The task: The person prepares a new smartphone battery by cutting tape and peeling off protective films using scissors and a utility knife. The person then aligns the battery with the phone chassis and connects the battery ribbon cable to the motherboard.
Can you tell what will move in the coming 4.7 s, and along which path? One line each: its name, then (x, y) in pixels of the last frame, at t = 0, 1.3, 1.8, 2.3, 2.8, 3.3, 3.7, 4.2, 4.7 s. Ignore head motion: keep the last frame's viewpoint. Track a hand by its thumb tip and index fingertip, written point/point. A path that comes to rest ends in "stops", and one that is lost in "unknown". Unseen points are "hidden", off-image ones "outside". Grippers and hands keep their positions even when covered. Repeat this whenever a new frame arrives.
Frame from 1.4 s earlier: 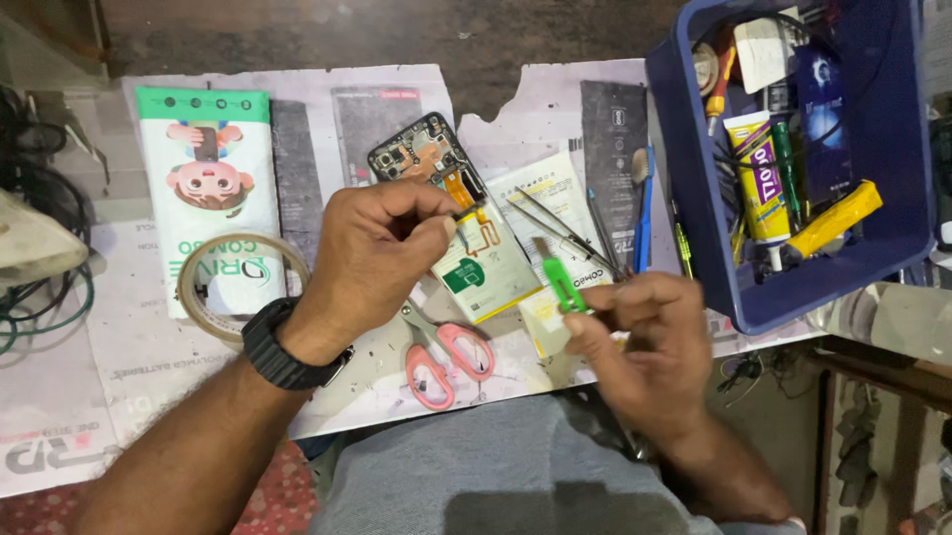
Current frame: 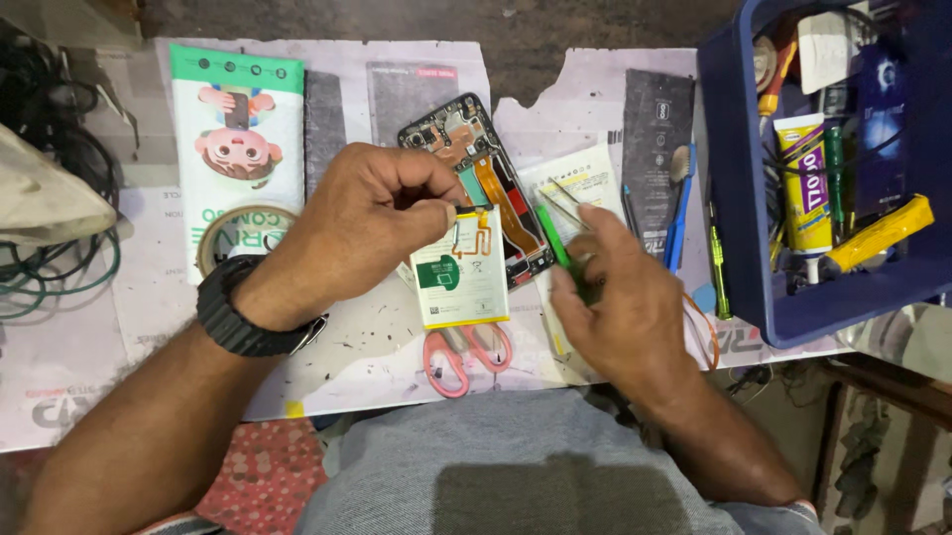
white phone battery with yellow edges: (460, 267) (440, 258) (422, 251) stops
green utility knife: (562, 253) (680, 314) (624, 232) (615, 201) (614, 199) (608, 193) (602, 187) (594, 182) (592, 180)
left hand: (448, 212)/(461, 214) (433, 203)/(442, 203) (424, 190)/(433, 188) (424, 193)/(431, 194) (422, 189)/(430, 191) (424, 188)/(430, 188) (426, 190)/(430, 191) stops
right hand: (558, 271)/(595, 206) (650, 308)/(790, 234) (617, 240)/(724, 127) (609, 212)/(703, 119) (607, 210)/(696, 113) (598, 204)/(679, 115) (594, 201)/(660, 124) (593, 196)/(644, 122) (592, 191)/(637, 115)

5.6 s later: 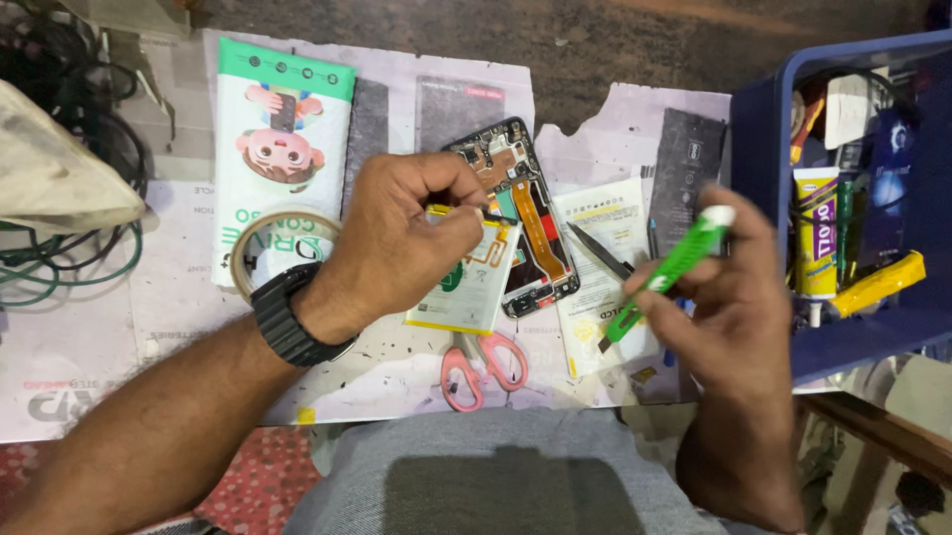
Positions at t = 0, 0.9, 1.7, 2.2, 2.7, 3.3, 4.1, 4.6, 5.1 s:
white phone battery with yellow edges: (463, 273) (472, 274) (489, 267) (528, 251) (517, 204) (555, 231) (554, 226) (556, 224) (558, 217)
green utility knife: (666, 273) (609, 213) (609, 213) (609, 213) (609, 213) (808, 331) (694, 272) (681, 249) (601, 343)
left hand: (469, 214)/(471, 219) (477, 221)/(469, 217) (484, 211)/(486, 214) (476, 222)/(505, 198) (487, 232)/(501, 188) (524, 266)/(537, 151) (522, 265)/(533, 152) (524, 264)/(534, 151) (524, 260)/(531, 139)
right hand: (644, 289)/(712, 197) (526, 246)/(575, 211) (535, 265)/(627, 204) (582, 269)/(638, 190) (656, 291)/(712, 233) (709, 309)/(883, 216) (644, 272)/(711, 223) (646, 257)/(699, 198) (570, 337)/(580, 338)

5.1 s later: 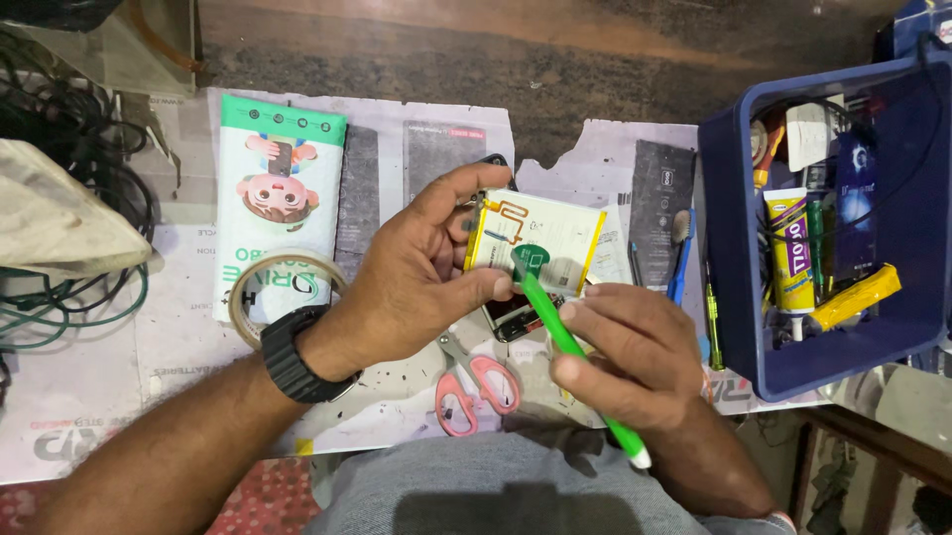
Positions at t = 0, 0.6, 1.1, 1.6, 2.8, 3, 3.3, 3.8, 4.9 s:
white phone battery with yellow edges: (535, 242) (530, 230) (523, 222) (501, 258) (493, 287) (495, 284) (495, 283) (496, 286) (506, 275)
green utility knife: (580, 361) (549, 339) (576, 370) (631, 302) (631, 302) (631, 302) (631, 302) (631, 302) (646, 286)
metal tweezers: (596, 290) (596, 290) (596, 290) (596, 290) (596, 290) (596, 290) (596, 290) (596, 296) (591, 315)
left hand: (505, 284)/(507, 171) (503, 279)/(496, 165) (496, 269)/(486, 156) (463, 252)/(484, 199) (490, 271)/(494, 205) (489, 265)/(493, 204) (490, 263)/(496, 205) (491, 261)/(505, 235) (487, 270)/(503, 249)
right hand: (553, 356)/(561, 356) (535, 344)/(524, 339) (553, 361)/(558, 360) (655, 311)/(686, 288) (530, 274)/(528, 243) (526, 272)/(532, 230) (542, 274)/(565, 231) (608, 334)/(629, 273) (644, 301)/(670, 249)

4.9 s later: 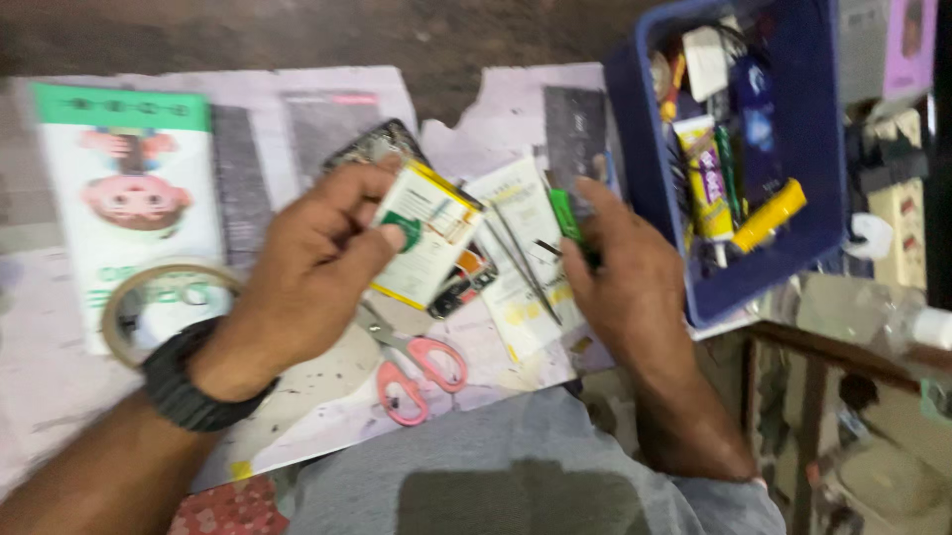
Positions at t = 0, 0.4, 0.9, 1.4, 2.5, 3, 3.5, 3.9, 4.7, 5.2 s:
green utility knife: (573, 226) (539, 259) (594, 240) (648, 267) (613, 230) (581, 248) (579, 232) (571, 224) (563, 218) (560, 213)
left hand: (401, 232)/(415, 206) (399, 223)/(428, 198) (398, 221)/(431, 203) (402, 224)/(431, 203) (405, 238)/(435, 201) (401, 233)/(426, 193) (396, 237)/(417, 200) (400, 236)/(413, 195) stops
right hand: (574, 242)/(590, 184) (569, 299)/(594, 195) (616, 329)/(701, 134) (655, 291)/(748, 154) (600, 233)/(643, 179) (553, 247)/(589, 222) (556, 241)/(583, 184) (549, 239)/(560, 166) (546, 236)/(545, 185) (542, 230)/(538, 190)

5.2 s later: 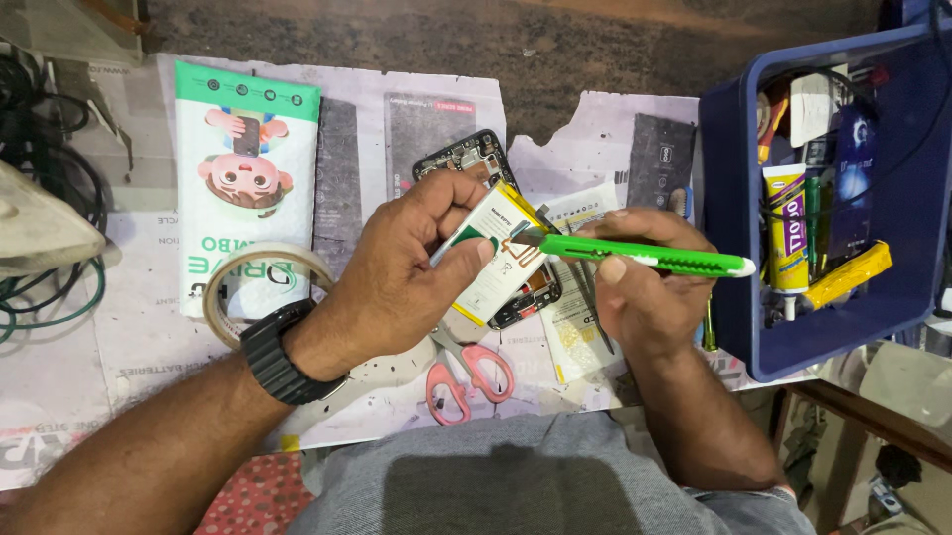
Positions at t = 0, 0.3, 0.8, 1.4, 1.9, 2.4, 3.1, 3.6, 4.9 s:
right hand: (614, 268)/(617, 227) (612, 264)/(605, 225) (609, 261)/(599, 227) (605, 258)/(596, 220) (607, 261)/(597, 221) (609, 266)/(597, 224) (611, 275)/(604, 232) (612, 271)/(605, 231) (605, 260)/(603, 217)

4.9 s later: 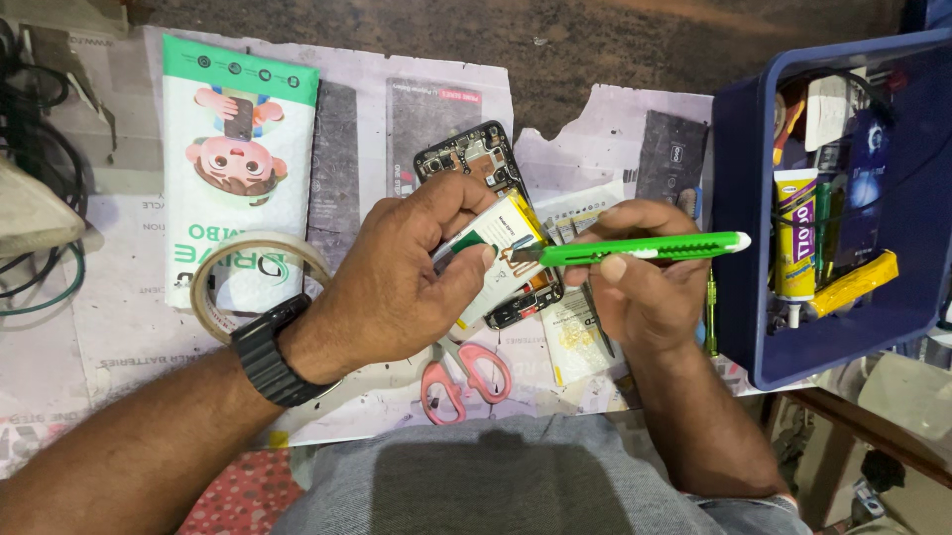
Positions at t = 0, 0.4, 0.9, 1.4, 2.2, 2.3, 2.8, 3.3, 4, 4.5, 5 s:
white phone battery with yellow edges: (488, 259) (487, 263) (488, 262) (489, 266) (491, 277) (493, 276) (490, 282) (496, 281) (495, 280) (491, 278) (488, 264)
green utility knife: (632, 250) (644, 255) (632, 251) (634, 260) (642, 314) (643, 315) (639, 325) (649, 291) (680, 286) hidden hidden
left hand: (480, 253)/(492, 221) (482, 254)/(491, 220) (483, 254)/(491, 223) (484, 256)/(497, 218) (490, 254)/(501, 233) (490, 251)/(497, 237) (501, 248)/(506, 238) (482, 271)/(513, 249) (477, 270)/(504, 260) (480, 272)/(507, 259) (479, 268)/(479, 218)
right hand: (610, 263)/(610, 218) (621, 266)/(627, 225) (609, 264)/(613, 226) (613, 275)/(617, 231) (598, 302)/(624, 271) (599, 304)/(626, 271) (598, 305)/(625, 287) (611, 292)/(635, 256) (661, 320)/(677, 234) (528, 311)/(607, 242) (507, 281)/(571, 217)

